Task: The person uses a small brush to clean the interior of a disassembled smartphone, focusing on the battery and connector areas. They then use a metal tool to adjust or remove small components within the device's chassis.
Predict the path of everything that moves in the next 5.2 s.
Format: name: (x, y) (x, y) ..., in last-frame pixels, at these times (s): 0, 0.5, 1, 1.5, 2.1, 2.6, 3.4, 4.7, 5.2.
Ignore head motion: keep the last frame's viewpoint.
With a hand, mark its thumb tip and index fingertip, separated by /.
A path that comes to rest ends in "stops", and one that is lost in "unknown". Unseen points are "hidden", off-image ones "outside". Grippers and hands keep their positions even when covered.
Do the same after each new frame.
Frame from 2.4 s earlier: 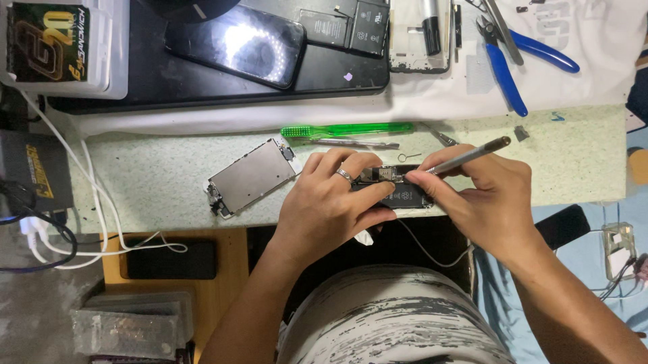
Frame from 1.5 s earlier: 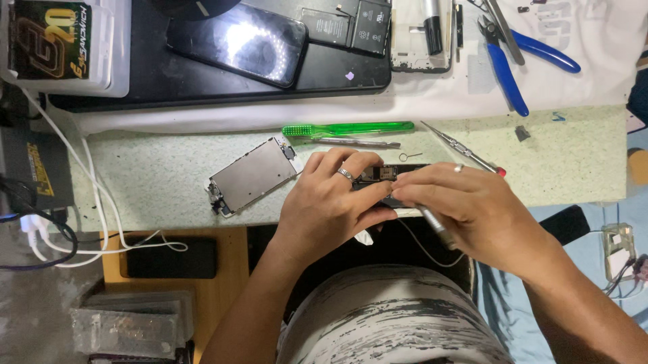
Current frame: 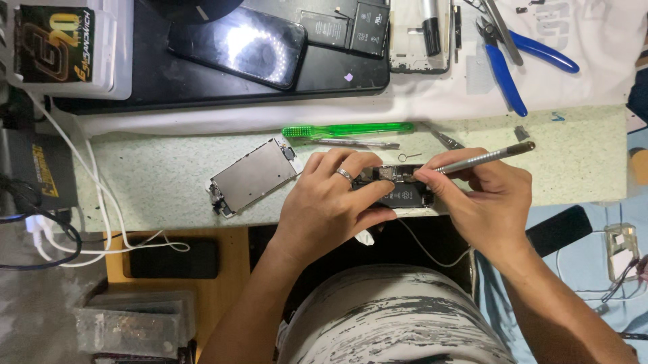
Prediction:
silver metal pry tool with knurled handle: (470, 163) (492, 171) (489, 172) (490, 172) (487, 174) (471, 190) (466, 200) (472, 195) (468, 201)
left hand: (391, 219)/(384, 188) (387, 186)/(396, 174) (400, 177)/(395, 179) (396, 172)/(392, 175) (385, 169)/(381, 168) (379, 182)/(381, 175) (382, 187)/(381, 180) (390, 176)/(387, 178) (388, 180)/(391, 176)
right hand: (424, 171)/(432, 163) (439, 171)/(451, 164) (441, 172)/(452, 166) (440, 173)/(451, 167) (439, 174)/(450, 167) (428, 187)/(434, 177) (431, 185)/(440, 174) (437, 181)/(446, 172) (429, 188)/(438, 181)

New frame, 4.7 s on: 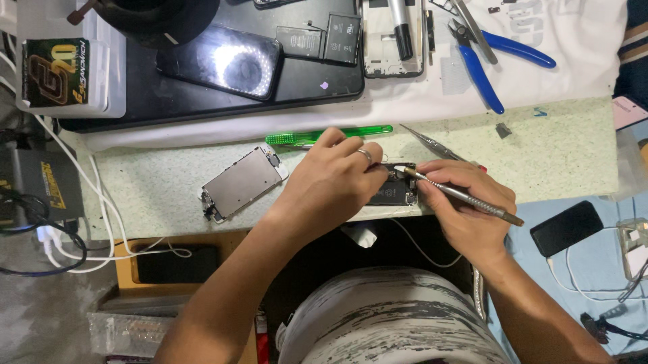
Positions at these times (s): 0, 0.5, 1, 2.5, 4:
silver metal pry tool with knurled handle: (459, 195) (454, 202) (452, 200) (461, 196) (441, 207)
left hand: (375, 179)/(373, 182) (374, 183)/(376, 179) (377, 186)/(376, 182) (380, 148)/(389, 133) (384, 218)/(386, 191)
right hand: (423, 183)/(431, 174) (417, 190)/(424, 183) (418, 188)/(426, 182) (428, 183)/(437, 175) (416, 201)/(413, 191)

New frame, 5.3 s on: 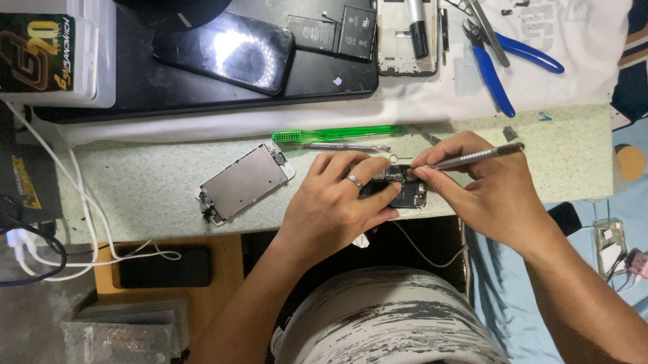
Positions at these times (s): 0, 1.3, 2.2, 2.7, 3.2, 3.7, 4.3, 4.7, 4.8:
silver metal pry tool with knurled handle: (462, 161) (460, 144) (431, 149) (452, 143) (466, 212) (457, 222) (459, 220) (472, 189) (475, 178)
right hand: (423, 172)/(430, 163) (419, 167)/(422, 156) (409, 174)/(408, 161) (418, 169)/(415, 158) (427, 194)/(435, 181) (428, 203)/(433, 188) (429, 208)/(428, 188) (438, 191)/(429, 175) (443, 186)/(431, 172)

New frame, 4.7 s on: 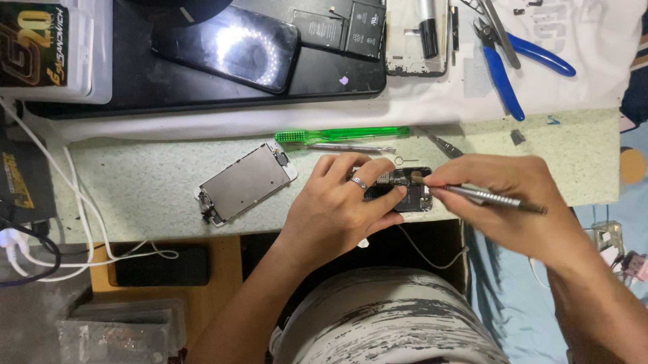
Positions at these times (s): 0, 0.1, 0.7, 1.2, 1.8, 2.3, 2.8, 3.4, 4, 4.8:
silver metal pry tool with knurled handle: (476, 194) (479, 183) (472, 155) (420, 166) (392, 200) (418, 226) (417, 235) (469, 200) (470, 150) (406, 182)
left hand: (397, 223)/(402, 193) (398, 223)/(402, 193) (397, 223)/(401, 193) (397, 224)/(399, 193) (389, 210)/(401, 201) (422, 256)/(430, 248) (417, 266)/(427, 263) (386, 187)/(389, 176) (397, 203)/(389, 179) (396, 199)/(385, 162)
right hand: (441, 194)/(432, 178) (447, 189)/(435, 175) (435, 176)/(433, 164) (421, 183)/(408, 169) (422, 193)/(394, 175) (411, 228)/(419, 200) (416, 231)/(420, 211) (455, 205)/(450, 186) (445, 163)/(438, 160) (427, 190)/(401, 171)

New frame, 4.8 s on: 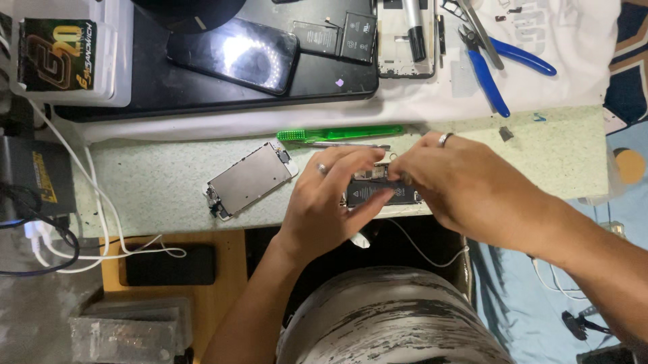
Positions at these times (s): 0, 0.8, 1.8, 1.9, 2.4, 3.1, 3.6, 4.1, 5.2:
silver metal pry tool with knurled handle: (401, 179) (438, 209) (462, 194) (468, 180) (444, 128) (406, 145) (431, 148) (456, 152) (452, 186)
left hand: (391, 193)/(379, 158) (404, 223)/(397, 181) (383, 209)/(372, 183) (383, 200)/(376, 178) (409, 168)/(411, 121) (406, 173)/(408, 135) (398, 191)/(404, 180) (417, 172)/(421, 157) (400, 177)/(403, 159)
right hand: (421, 186)/(396, 168) (418, 200)/(424, 186) (442, 197)/(435, 183) (446, 188)/(440, 176) (426, 158)/(423, 145) (402, 159)/(397, 134) (422, 219)/(412, 201) (439, 165)/(453, 139) (444, 194)/(455, 184)

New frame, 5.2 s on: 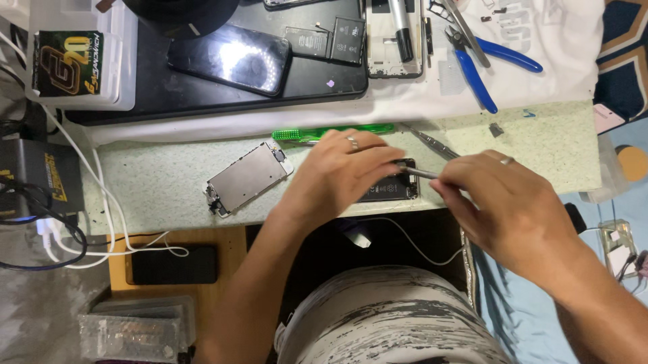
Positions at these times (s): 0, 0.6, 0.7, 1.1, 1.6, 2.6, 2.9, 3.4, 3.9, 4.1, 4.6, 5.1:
silver metal pry tool with knurled handle: (446, 180) (453, 185) (452, 185) (453, 180) (458, 188) (459, 189) (458, 189) (460, 183) (439, 192) (437, 195) (440, 207) (438, 207)
left hand: (395, 173)/(398, 156) (375, 180)/(369, 178) (376, 180)/(369, 179) (378, 171)/(385, 165) (398, 167)/(391, 168) (393, 138)/(393, 134) (385, 130)/(399, 123) (363, 189)/(357, 166) (364, 183)/(363, 182) (377, 195)/(366, 182) (380, 203)/(364, 183) (382, 204)/(360, 195)
right hand: (438, 189)/(448, 179) (461, 191)/(470, 183) (461, 189)/(469, 182) (465, 186)/(472, 181) (462, 193)/(472, 186) (461, 192)/(471, 186) (461, 193)/(471, 186) (470, 190)/(480, 185) (450, 198)/(459, 190) (446, 201)/(454, 191) (447, 213)/(462, 208) (442, 211)/(459, 210)

